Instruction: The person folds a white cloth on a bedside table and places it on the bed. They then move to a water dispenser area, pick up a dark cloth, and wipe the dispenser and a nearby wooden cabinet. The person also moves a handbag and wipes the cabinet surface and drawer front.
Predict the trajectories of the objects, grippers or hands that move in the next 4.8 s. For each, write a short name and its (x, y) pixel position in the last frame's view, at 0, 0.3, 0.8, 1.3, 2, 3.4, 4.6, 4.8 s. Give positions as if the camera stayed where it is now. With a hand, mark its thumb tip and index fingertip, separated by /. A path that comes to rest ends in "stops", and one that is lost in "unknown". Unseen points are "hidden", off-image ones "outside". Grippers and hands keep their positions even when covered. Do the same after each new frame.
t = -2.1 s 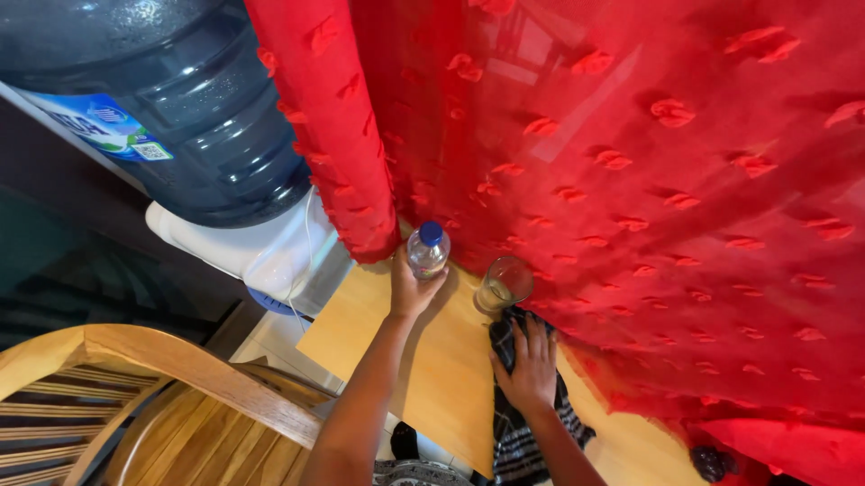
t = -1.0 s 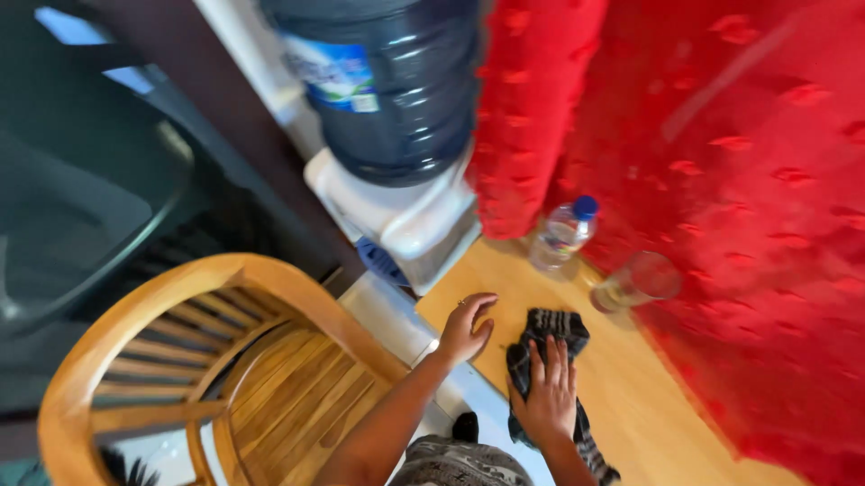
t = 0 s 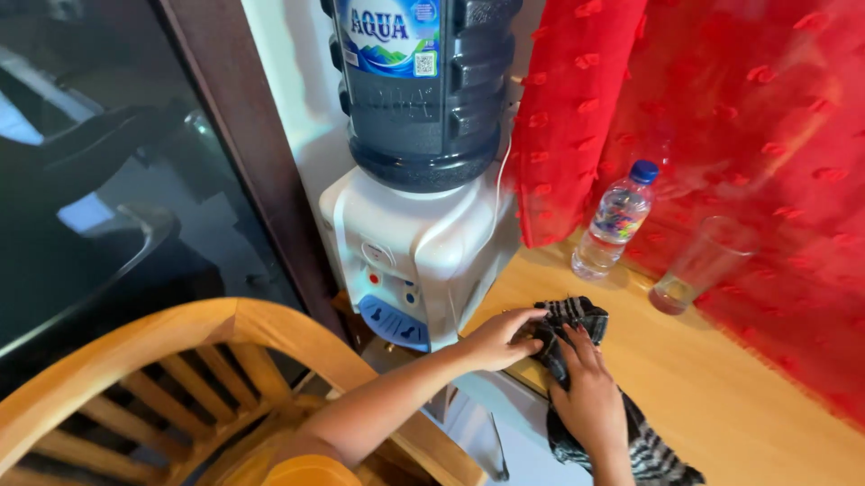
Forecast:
dark plaid cloth: (584, 371) (551, 375) (407, 245) (398, 253) (457, 290) (383, 245) (433, 271) (408, 259)
left hand: (540, 346)/(545, 314) (487, 315)/(501, 310) (360, 191)/(358, 182) (370, 188)/(372, 162) (379, 189)/(383, 177) (344, 148)/(376, 157) (348, 153)/(374, 162) (347, 154)/(372, 164)
right hand: (548, 373)/(561, 336) (530, 363)/(541, 329) (395, 238)/(419, 193) (390, 257)/(395, 210) (469, 226)/(486, 222) (328, 203)/(336, 171) (415, 239)/(423, 205) (385, 241)/(375, 193)

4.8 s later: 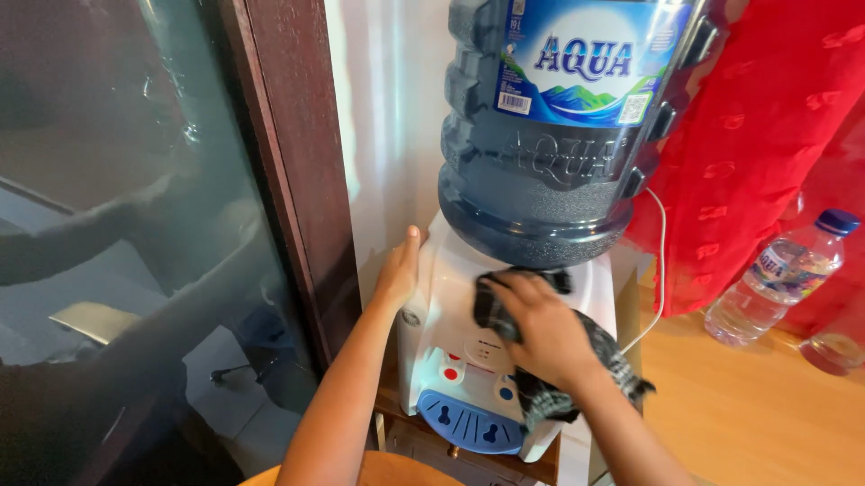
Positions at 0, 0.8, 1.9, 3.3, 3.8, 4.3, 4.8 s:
dark plaid cloth: (547, 354) (416, 269) (404, 290) (479, 271) (488, 285) (453, 305) (543, 330)
left hand: (410, 231)/(424, 237) (434, 247)/(421, 232) (435, 231)/(440, 212) (576, 266)/(579, 257) (572, 286)/(585, 280) (515, 314)/(522, 275) (539, 337)/(540, 311)
right hand: (506, 334)/(489, 279) (514, 305)/(514, 281) (519, 303)/(524, 268) (640, 360)/(634, 348) (639, 360)/(642, 354) (638, 363)/(642, 358) (539, 379)/(572, 313)

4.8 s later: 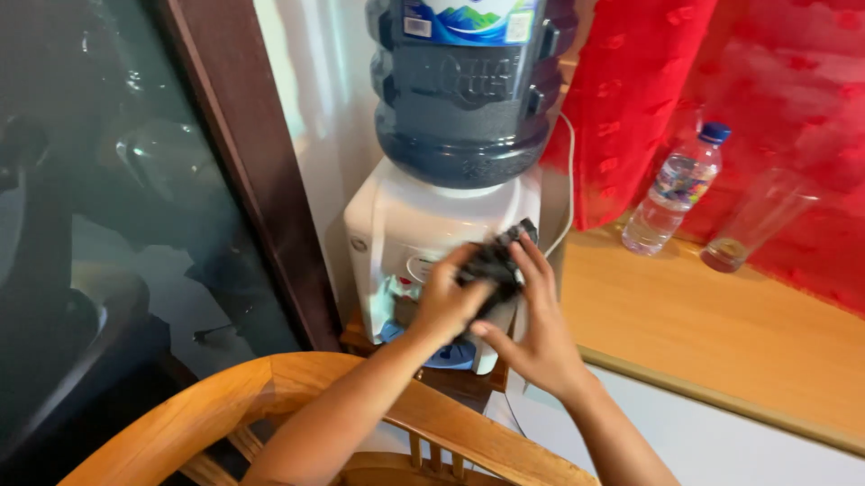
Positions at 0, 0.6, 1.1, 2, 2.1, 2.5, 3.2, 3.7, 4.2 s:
dark plaid cloth: (489, 273) (466, 289) (430, 255) (440, 340) (440, 337) (442, 333) (445, 343) (445, 340) (456, 336)
left hand: (490, 282)/(491, 257) (388, 216)/(390, 200) (377, 201)/(387, 189) (371, 200)/(389, 181) (370, 198)/(389, 180) (370, 200)/(387, 182) (371, 200)/(387, 183) (375, 201)/(387, 184) (378, 204)/(388, 186)
right hand: (482, 318)/(513, 251) (463, 310)/(440, 288) (423, 278)/(403, 257) (427, 379)/(397, 343) (426, 380)/(398, 340) (418, 344)/(410, 321) (428, 354)/(415, 333) (436, 336)/(423, 315) (455, 338)/(430, 312)

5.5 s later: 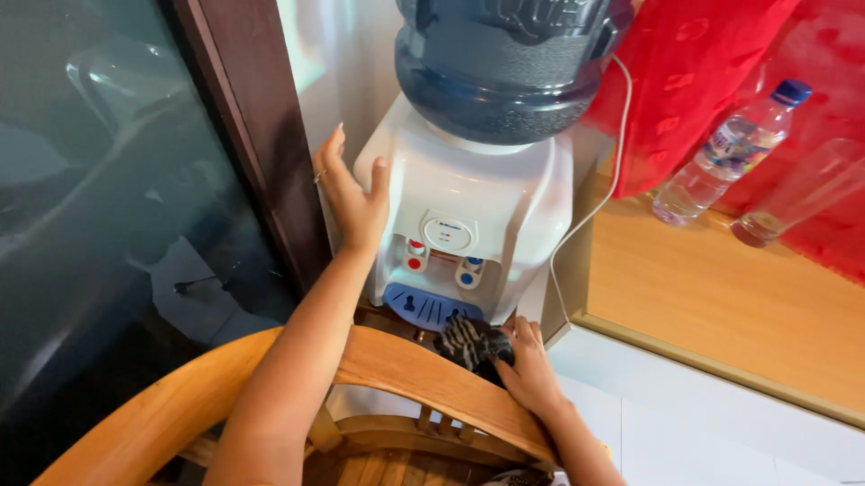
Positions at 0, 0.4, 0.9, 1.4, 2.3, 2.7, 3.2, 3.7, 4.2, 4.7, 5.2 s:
dark plaid cloth: (473, 343) (508, 341) (483, 285) (478, 313) (509, 308) (502, 314) (536, 309) (499, 293) (489, 291) (486, 226) (507, 256)
left hand: (385, 160)/(351, 130) (505, 330)/(498, 319) (501, 283)/(474, 266) (499, 305)/(480, 279) (525, 291)/(498, 293) (494, 288)/(488, 276) (520, 271)/(517, 261) (414, 172)/(420, 155) (414, 175)/(422, 151) (413, 178)/(419, 155) (364, 153)/(382, 146)
right hand: (497, 358)/(496, 335) (505, 359)/(509, 317) (510, 370)/(511, 343) (512, 377)/(511, 356) (513, 368)/(514, 360) (516, 362)/(519, 353) (550, 310)/(572, 274) (508, 305)/(514, 273) (495, 302)/(485, 271) (436, 235)/(454, 185) (502, 195)/(525, 181)

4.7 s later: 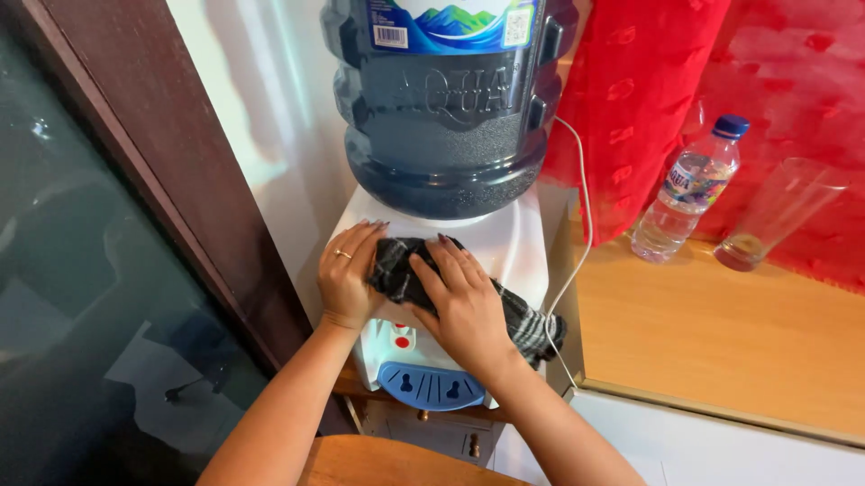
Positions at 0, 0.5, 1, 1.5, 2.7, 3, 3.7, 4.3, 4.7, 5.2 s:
dark plaid cloth: (459, 290) (488, 315) (453, 302) (524, 301) (500, 311) (496, 306) (520, 277) (505, 300) (481, 292) (476, 295)
left hand: (379, 253)/(381, 229) (327, 235)/(345, 224) (338, 236)/(346, 218) (349, 242)/(354, 223) (377, 258)/(378, 230) (378, 258)/(381, 232) (378, 255)/(382, 231) (378, 244)/(382, 223) (369, 243)/(376, 220) (341, 227)/(353, 215)
right hand: (411, 307)/(419, 256) (470, 256)/(490, 236) (404, 276)/(412, 239) (517, 217)/(527, 219) (505, 271)/(504, 238) (491, 265)/(506, 225) (516, 203)/(523, 194) (511, 251)/(520, 224) (429, 278)/(446, 243) (442, 256)/(447, 228)

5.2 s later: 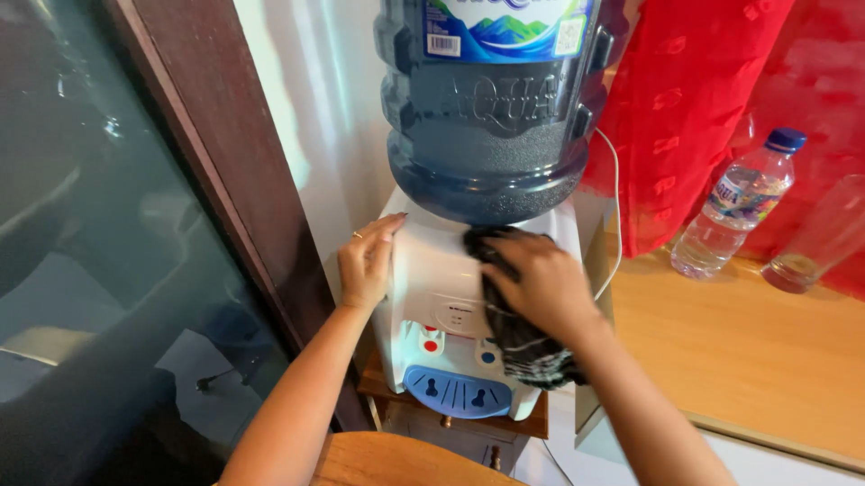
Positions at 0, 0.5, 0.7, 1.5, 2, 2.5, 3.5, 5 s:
dark plaid cloth: (520, 311) (485, 284) (453, 272) (502, 299) (550, 360) (546, 384) (486, 398) (493, 301)
left hand: (388, 232)/(399, 221) (363, 227)/(382, 209) (358, 221)/(363, 202) (415, 251)/(414, 218) (459, 256)/(466, 227) (456, 254)/(465, 225) (456, 253)/(464, 222) (426, 248)/(417, 209)
right hand: (489, 269)/(495, 240) (415, 262)/(416, 225) (373, 237)/(389, 223) (465, 276)/(474, 240) (530, 360)/(517, 342) (519, 397)/(492, 369) (469, 409)/(461, 376) (456, 258)/(491, 225)

